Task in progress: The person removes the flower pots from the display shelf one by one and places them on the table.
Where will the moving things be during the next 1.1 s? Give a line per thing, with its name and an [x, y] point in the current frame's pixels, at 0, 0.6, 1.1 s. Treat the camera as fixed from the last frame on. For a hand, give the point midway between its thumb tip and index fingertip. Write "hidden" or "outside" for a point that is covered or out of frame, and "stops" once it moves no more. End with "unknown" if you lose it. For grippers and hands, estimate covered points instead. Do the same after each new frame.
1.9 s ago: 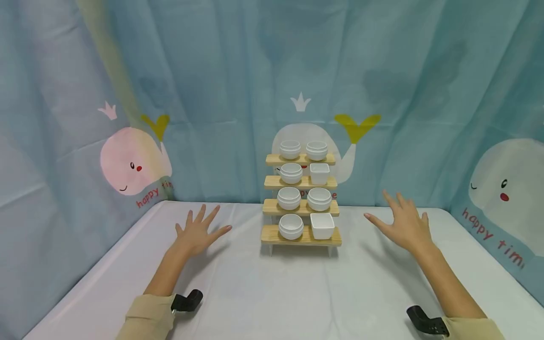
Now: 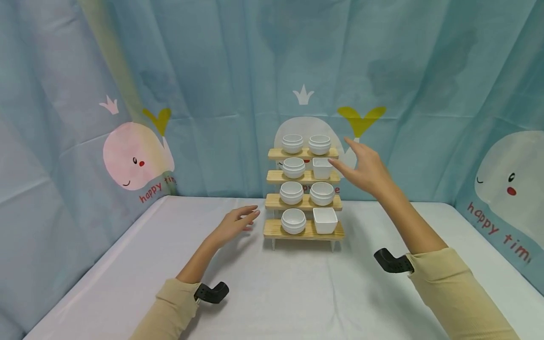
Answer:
right hand: [334, 149] [321, 143] [313, 138]

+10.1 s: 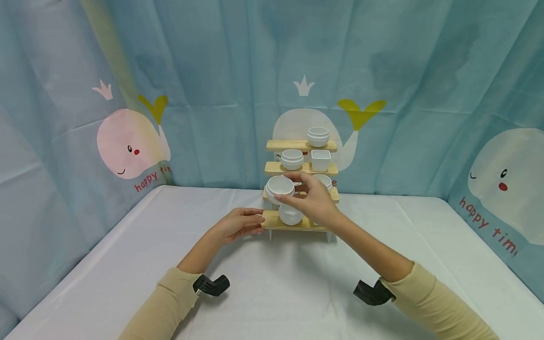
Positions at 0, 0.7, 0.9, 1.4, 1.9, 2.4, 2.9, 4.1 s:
round white flower pot: [280, 190] [282, 203] [281, 207] [278, 216] [276, 225] [274, 231] [272, 239] [273, 254]
right hand: [275, 188] [277, 201] [276, 205] [273, 215] [271, 224] [268, 231] [266, 238] [267, 253]

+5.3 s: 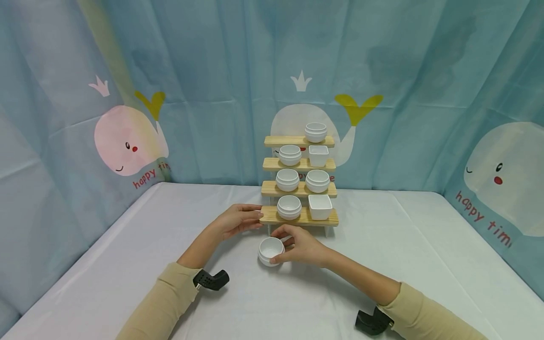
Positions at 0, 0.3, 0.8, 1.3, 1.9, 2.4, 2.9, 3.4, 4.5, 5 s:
right hand: [266, 251] [266, 249] [269, 241] [275, 228] [283, 215] [292, 205] [298, 197] [301, 187] [310, 158] [315, 146]

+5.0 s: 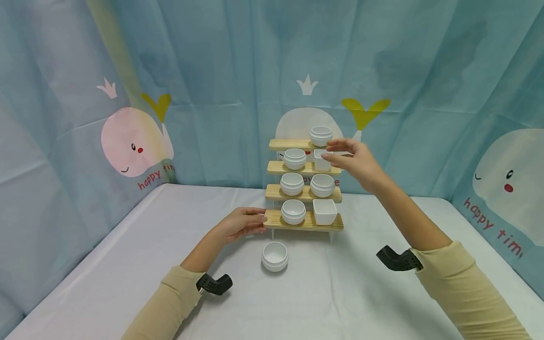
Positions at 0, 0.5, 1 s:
right hand: [321, 149] [323, 144] [326, 137]

